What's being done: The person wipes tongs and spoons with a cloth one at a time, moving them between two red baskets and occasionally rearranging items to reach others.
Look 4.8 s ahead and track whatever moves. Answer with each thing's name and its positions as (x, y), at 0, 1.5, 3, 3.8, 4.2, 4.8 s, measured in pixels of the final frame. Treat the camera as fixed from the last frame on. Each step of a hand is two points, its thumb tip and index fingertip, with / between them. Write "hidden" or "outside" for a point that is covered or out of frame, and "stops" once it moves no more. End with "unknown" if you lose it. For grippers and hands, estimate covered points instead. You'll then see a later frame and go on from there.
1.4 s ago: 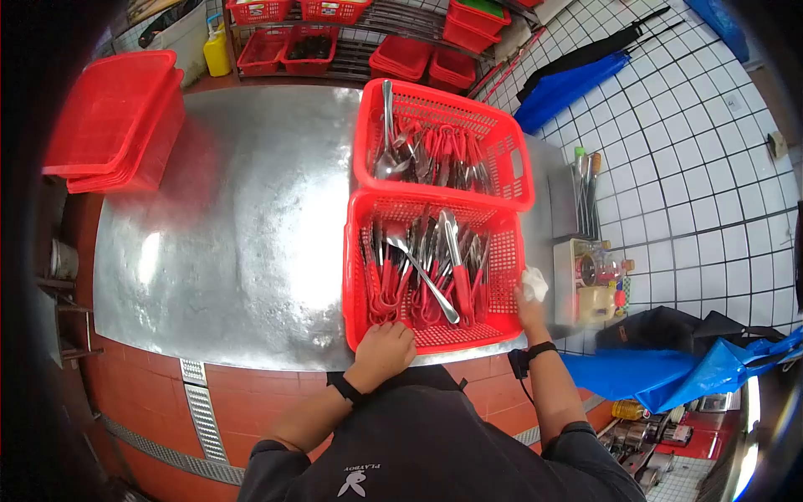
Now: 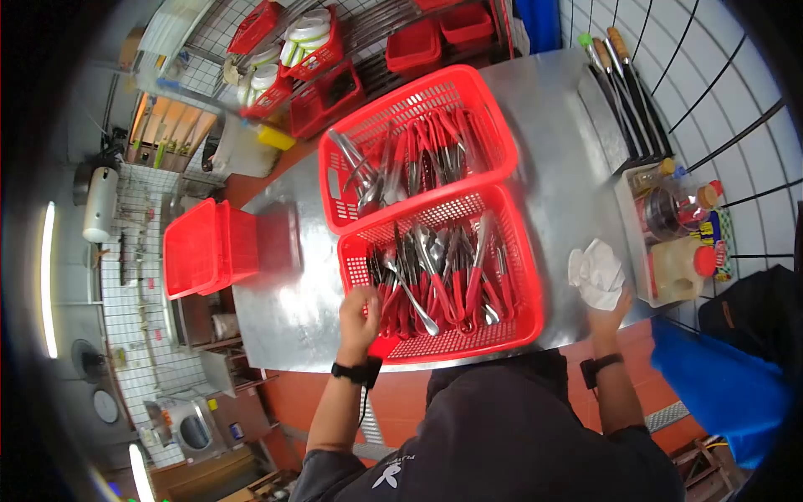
white cloth: (597, 274) (597, 269) (424, 337) (468, 347) (464, 321) (422, 353)
red-handled steel tongs: hidden hidden (416, 361) (407, 383) (421, 359) (419, 320)
left hand: (374, 297)/(377, 302) (404, 155)/(402, 150) (418, 393)/(420, 357) (410, 385)/(399, 341) (400, 375)/(390, 338) (422, 371)/(415, 344)
right hand: (593, 290)/(617, 276) (591, 284)/(619, 273) (429, 359)/(429, 328) (442, 370)/(436, 337) (454, 331)/(461, 302) (411, 394)/(418, 351)

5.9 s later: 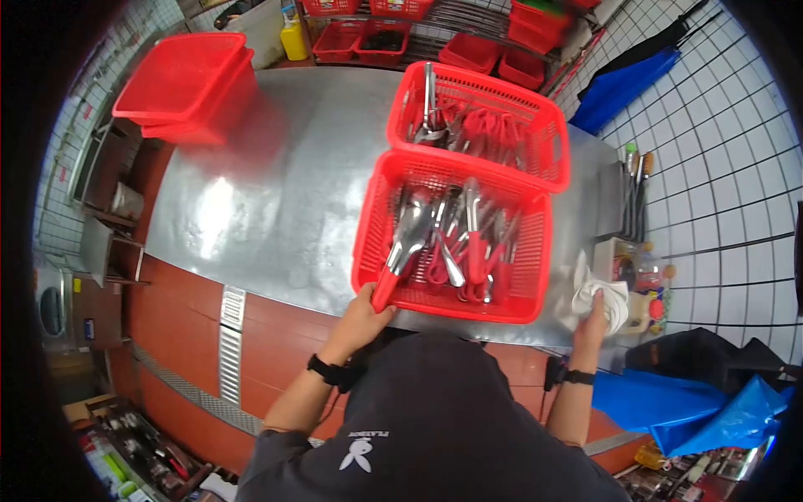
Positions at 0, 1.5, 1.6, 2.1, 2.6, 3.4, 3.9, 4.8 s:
white cloth: (598, 299) (554, 315) (549, 313) (559, 306) stops
red-handled steel tongs with scalloped tips: hidden hidden hidden hidden hidden (491, 94) (430, 186) (395, 196)
left hand: (395, 308)/(384, 289) (415, 227)/(409, 213) (438, 204)/(434, 196) (494, 166)/(488, 157) (488, 156)/(487, 150) (472, 118)/(466, 97) (433, 213)/(425, 199) (400, 230)/(407, 213)
right hand: (602, 291)/(594, 284) (518, 317)/(522, 319) (511, 324)/(520, 315) (540, 314)/(539, 299) (547, 308)/(541, 299) (544, 301)/(541, 297) (537, 296)/(539, 293) (536, 293)/(542, 298)

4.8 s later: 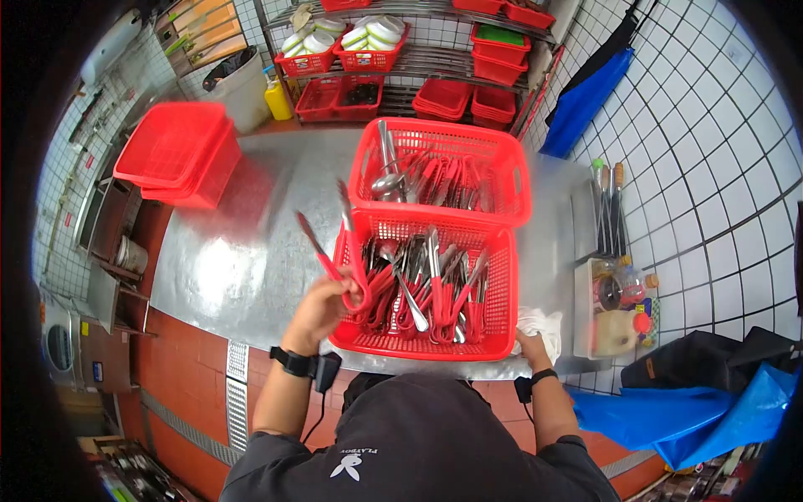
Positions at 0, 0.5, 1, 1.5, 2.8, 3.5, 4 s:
white cloth: (540, 331) (541, 330) (491, 301) (447, 316) (492, 314) (455, 331) (534, 305)
red-handled steel tongs with scalloped tips: (341, 254) (381, 259) (401, 277) (453, 341) (441, 323) (429, 323) (368, 314)
left hand: (347, 283)/(354, 268) (370, 323)/(369, 311) (386, 335)/(392, 317) (417, 377)/(431, 363) (413, 368)/(419, 352) (412, 372)/(418, 350) (358, 369)/(362, 355)
right hand: (512, 328)/(522, 331) (515, 327)/(520, 328) (475, 349)/(473, 324) (453, 316)/(453, 305) (486, 308)/(491, 292) (447, 330)/(450, 311) (535, 307)/(530, 294)

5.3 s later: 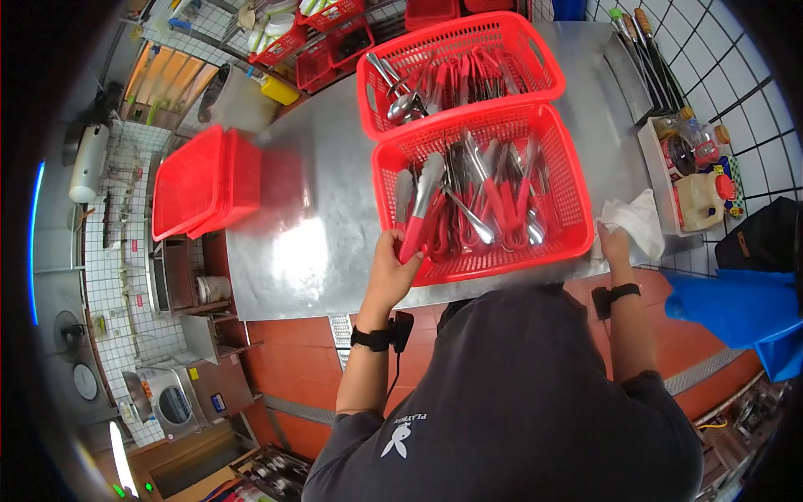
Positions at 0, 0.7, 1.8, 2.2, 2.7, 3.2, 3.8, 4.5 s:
red-handled steel tongs with scalloped tips: (418, 211) (443, 206) (437, 197) (444, 189) (442, 193) stops
left hand: (420, 254)/(409, 239) (438, 231)/(423, 209) (427, 206)/(413, 186) (438, 205)/(421, 195) (442, 201)/(425, 193) (438, 228)/(429, 196) unknown

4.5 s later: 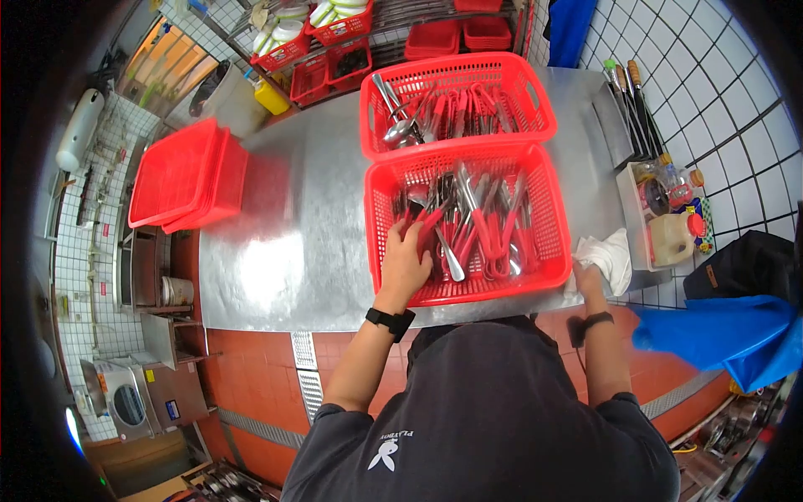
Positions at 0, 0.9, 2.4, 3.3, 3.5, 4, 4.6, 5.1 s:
white cloth: (604, 260) (600, 262) (605, 256) (635, 202) (630, 189) (486, 259) (504, 231) (455, 289)
long steel serving spoon: hidden (418, 100) (418, 100) (482, 145) (487, 193) (435, 306) (331, 295) (409, 322)
left hand: (425, 252)/(419, 222) (407, 100)/(403, 90) (439, 73)/(432, 63) (520, 136)/(522, 123) (533, 186)/(534, 185) (428, 313)/(467, 314) (187, 318)/(235, 339) (434, 335)/(416, 332)
right hand: (573, 262)/(580, 261) (587, 275)/(599, 258) (592, 257)/(603, 241) (616, 210)/(622, 201) (591, 209)/(611, 172) (459, 274)/(454, 255) (481, 249)/(477, 232) (447, 357)/(429, 313)

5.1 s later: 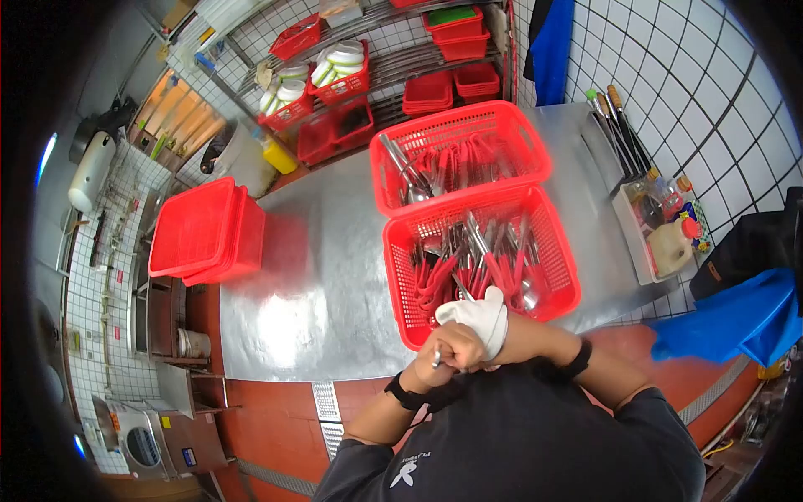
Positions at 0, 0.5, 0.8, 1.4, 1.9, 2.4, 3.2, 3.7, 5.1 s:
white cloth: (477, 321) (494, 307) (502, 305) (517, 295) (510, 295) (506, 304) (532, 263) (550, 246) (591, 285)
long steel serving spoon: (438, 355) (417, 347) (445, 365) (473, 322) (465, 324) (455, 325) (458, 302) (511, 300) (403, 286)
left hand: (464, 356)/(447, 360) (383, 343)/(411, 359) (433, 370)/(451, 374) (415, 356)/(441, 342) (384, 348)/(418, 348) (367, 343)/(407, 345) (371, 344)/(413, 353) (481, 336)/(480, 343) (397, 316)/(406, 332)
right hand: (475, 382)/(455, 347) (482, 371)/(470, 331) (488, 339)/(484, 321) (501, 317)/(506, 311) (496, 317)/(501, 312) (502, 337)/(488, 313) (531, 260)/(543, 234) (589, 219)/(539, 213) (578, 290)/(589, 296)

